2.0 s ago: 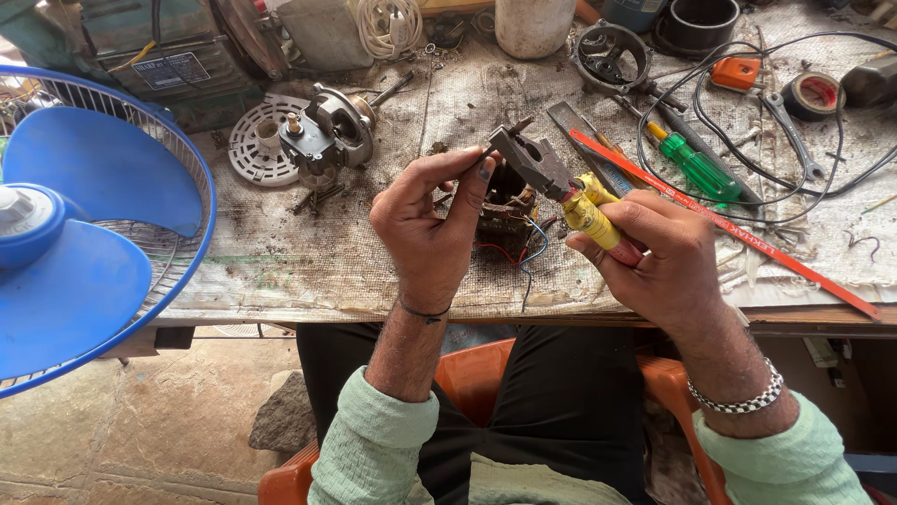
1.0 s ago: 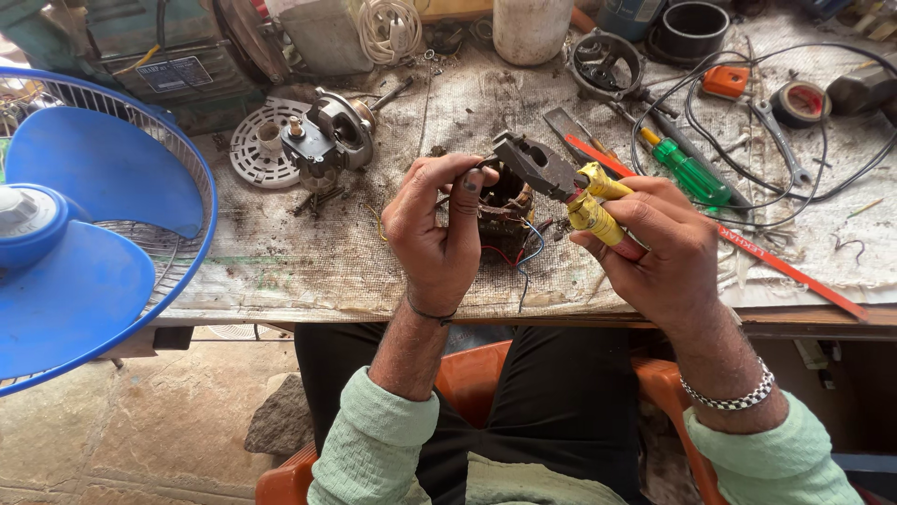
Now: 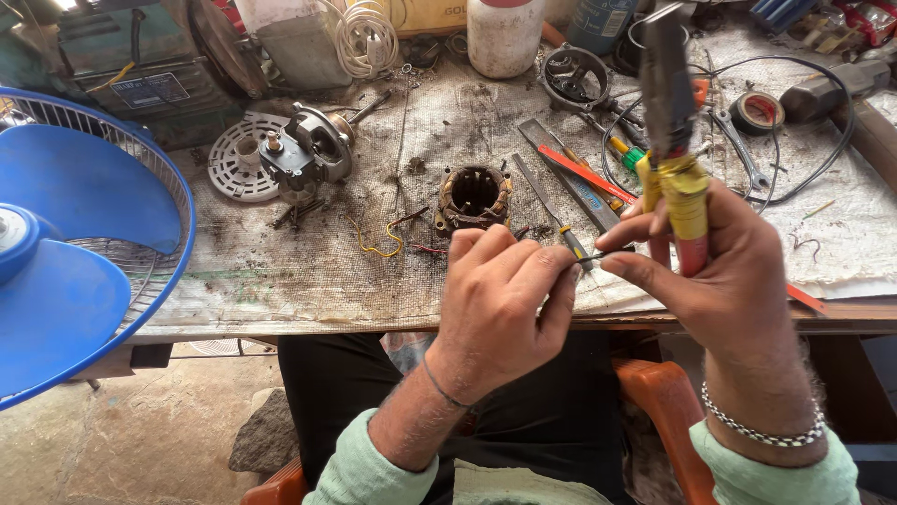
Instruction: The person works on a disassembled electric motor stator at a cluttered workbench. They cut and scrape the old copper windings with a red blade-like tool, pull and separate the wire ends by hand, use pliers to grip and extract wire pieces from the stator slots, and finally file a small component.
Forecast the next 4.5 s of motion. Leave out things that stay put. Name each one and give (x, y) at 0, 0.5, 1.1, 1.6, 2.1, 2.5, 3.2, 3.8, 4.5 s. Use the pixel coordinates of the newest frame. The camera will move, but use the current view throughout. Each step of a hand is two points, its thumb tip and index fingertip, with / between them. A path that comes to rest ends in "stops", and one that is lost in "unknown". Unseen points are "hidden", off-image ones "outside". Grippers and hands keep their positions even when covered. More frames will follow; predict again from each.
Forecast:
pliers with yellow-taped red handles: (677, 161) (696, 129) (664, 141) (653, 150) (655, 162) (656, 172) (661, 169) stops
motor stator with lead wires: (474, 199) (474, 199) (474, 199) (481, 199) (470, 191) (445, 182) (438, 192) stops
short black wire piece: (600, 255) (601, 219) (602, 185) (602, 186) (600, 197) (601, 203) (607, 203) stops
left hand: (574, 271)/(567, 264) (553, 263)/(465, 177) (534, 246)/(445, 162) (529, 246)/(452, 161) (470, 218)/(389, 132) (433, 207)/(352, 100) (433, 254)/(409, 147) (451, 225)/(429, 215) (425, 207)/(423, 217)
right hand: (612, 263)/(648, 230) (646, 180)/(670, 191) (617, 190)/(656, 188) (618, 197)/(654, 192) (622, 213)/(657, 206) (624, 219)/(657, 219) (628, 215)/(663, 215) stops

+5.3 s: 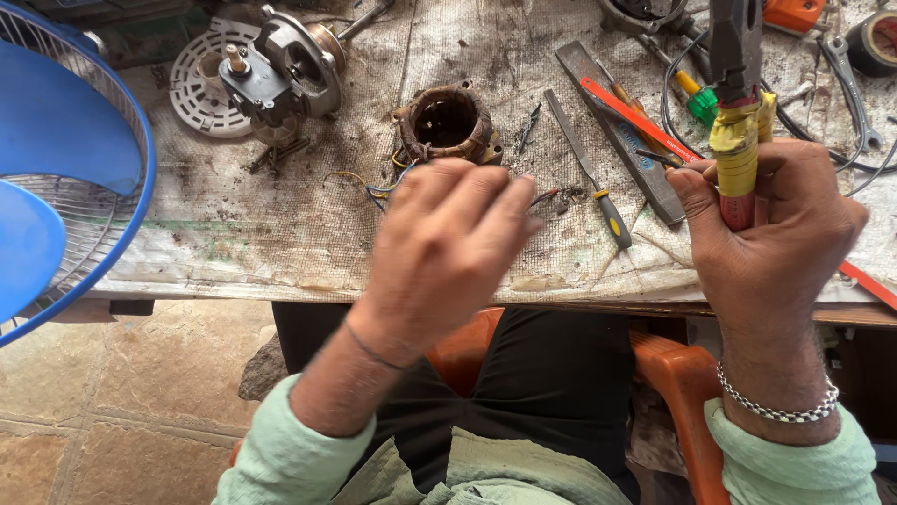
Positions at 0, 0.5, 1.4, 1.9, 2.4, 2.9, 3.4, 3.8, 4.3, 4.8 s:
pliers with yellow-taped red handles: (737, 115) (732, 115) (733, 113) (733, 111) (734, 113) (734, 111) (735, 112) (730, 118) (676, 183) (665, 195)
short black wire piece: (657, 157) (654, 157) (655, 156) (655, 156) (656, 156) (656, 156) (657, 156) (651, 165) (631, 213) (614, 230)
left hand: (536, 226)/(522, 182) (521, 228)/(522, 201) (489, 221)/(491, 204) (488, 219)/(490, 205) (512, 241)/(516, 226) (506, 259)/(516, 243) (437, 213)/(448, 189) (467, 225)/(477, 198) (593, 228)/(611, 189) (592, 252)/(589, 244)
right hand: (681, 174)/(726, 172) (683, 176)/(722, 173) (684, 174)/(723, 171) (683, 176)/(722, 170) (684, 174)/(724, 167) (685, 177)/(723, 171) (683, 178)/(722, 178) (672, 181)/(714, 178) (642, 212)/(687, 197) (640, 225)/(672, 209)

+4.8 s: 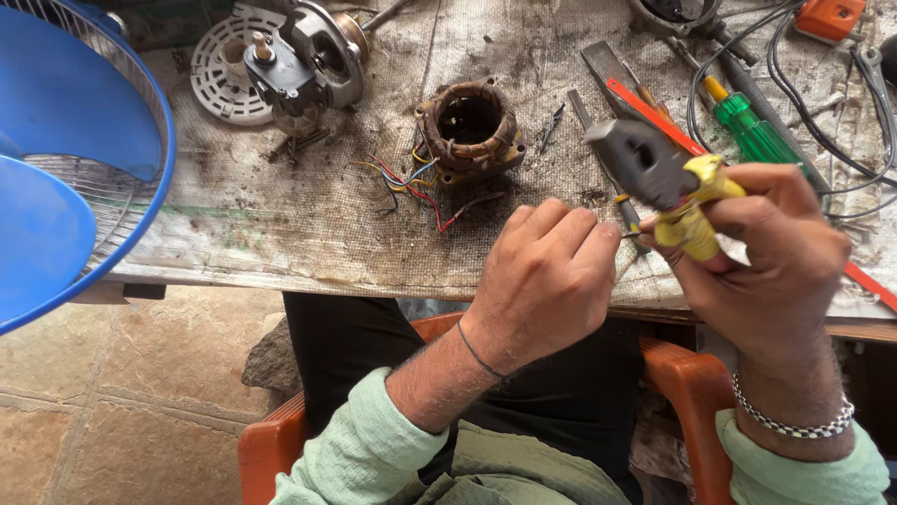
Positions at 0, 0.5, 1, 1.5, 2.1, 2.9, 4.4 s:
pliers with yellow-taped red handles: (683, 201) (642, 234) (617, 231) (819, 94) (760, 114) (768, 120) (768, 120)
short black wire piece: (629, 234) (617, 233) (605, 231) (593, 230) (608, 227) (602, 221) (581, 204)
wide flat steel blade with blue label: (612, 87) (612, 87) (612, 87) (612, 87) (612, 87) (706, 165) (620, 222)
left hand: (606, 254)/(604, 247) (613, 273)/(615, 251) (582, 263)/(593, 233) (570, 240)/(573, 223) (581, 242)/(586, 225) (582, 241)/(582, 221) (563, 224)/(562, 204)
right hand: (655, 230)/(690, 215) (654, 255)/(660, 243) (627, 256)/(642, 241) (726, 179)/(789, 139) (721, 192)/(766, 153) (741, 206)/(789, 192) (598, 276)/(609, 222)

